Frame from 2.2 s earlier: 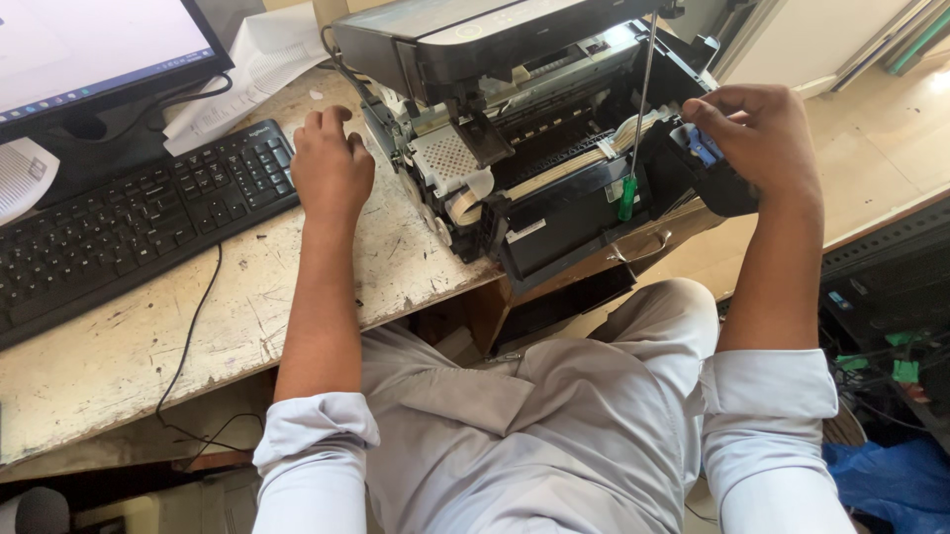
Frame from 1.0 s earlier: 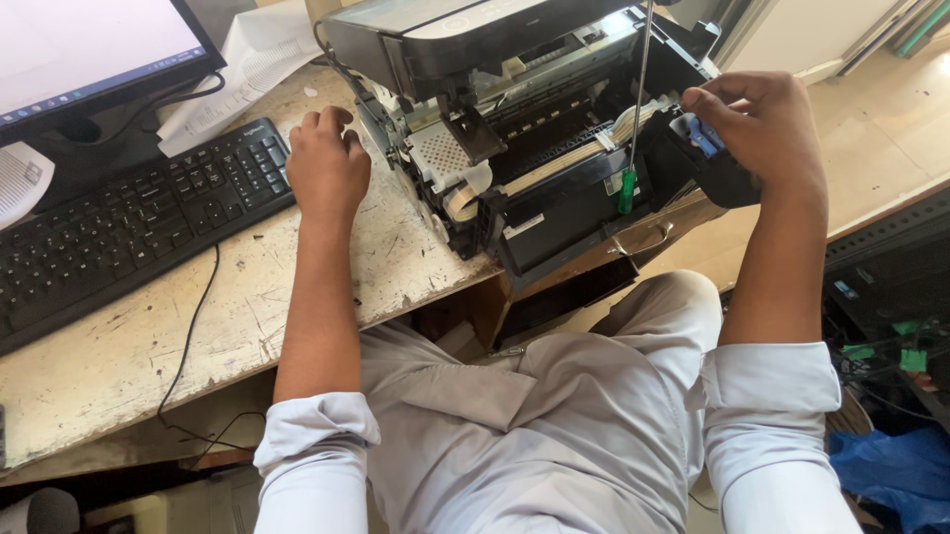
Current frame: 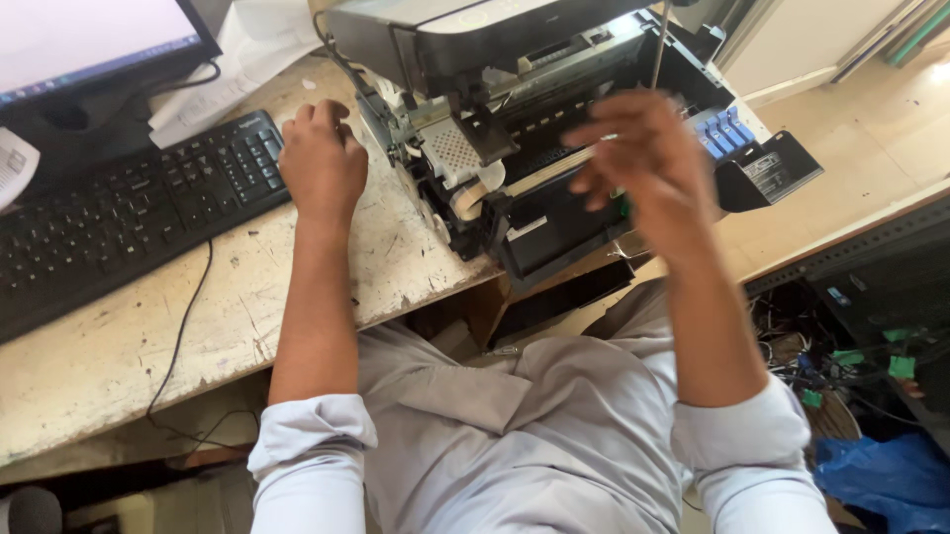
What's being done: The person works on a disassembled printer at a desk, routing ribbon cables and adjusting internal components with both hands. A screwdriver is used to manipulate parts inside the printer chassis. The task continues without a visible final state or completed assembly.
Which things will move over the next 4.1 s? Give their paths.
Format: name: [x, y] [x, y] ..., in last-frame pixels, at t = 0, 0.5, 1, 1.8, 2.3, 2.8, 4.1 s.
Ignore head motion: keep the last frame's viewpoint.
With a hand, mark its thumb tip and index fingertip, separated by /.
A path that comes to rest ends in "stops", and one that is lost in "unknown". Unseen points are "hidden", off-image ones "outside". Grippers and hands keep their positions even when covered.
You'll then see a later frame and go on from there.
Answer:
white perforated print head carriage: [450, 153] [459, 157] [462, 155] [479, 150] [519, 132] stops
right hand: [622, 143]/[613, 117] [536, 118]/[546, 83] [528, 107]/[538, 82] [527, 114]/[544, 88] [775, 98]/[773, 106] [715, 93]/[733, 87] [711, 97]/[730, 86]

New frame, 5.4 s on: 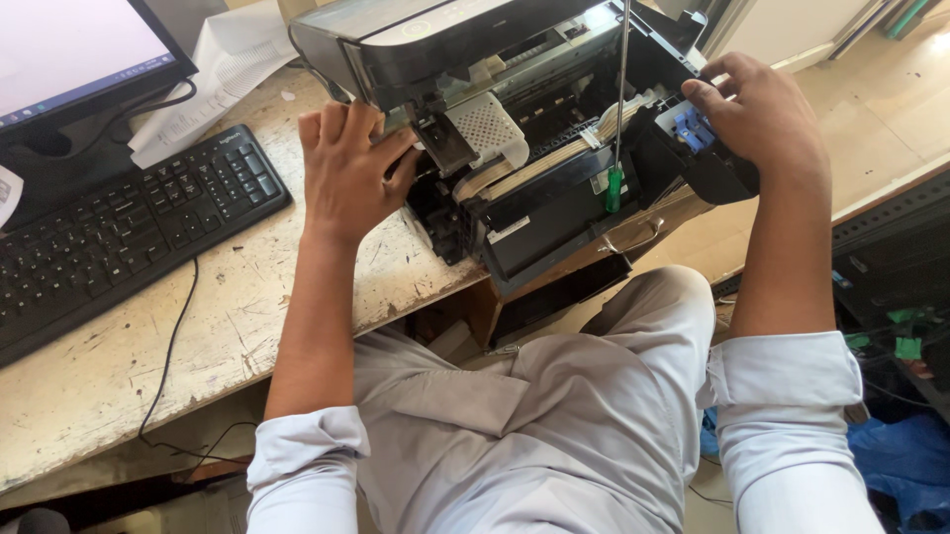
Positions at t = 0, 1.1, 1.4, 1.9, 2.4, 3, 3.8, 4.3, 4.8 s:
left hand: [416, 158]/[408, 144] [367, 120]/[356, 132] [361, 115]/[350, 132] [362, 114]/[352, 132] [368, 117]/[355, 133] [368, 118]/[355, 133] [350, 128]/[350, 132] [359, 132]/[353, 132] [359, 135]/[354, 133]

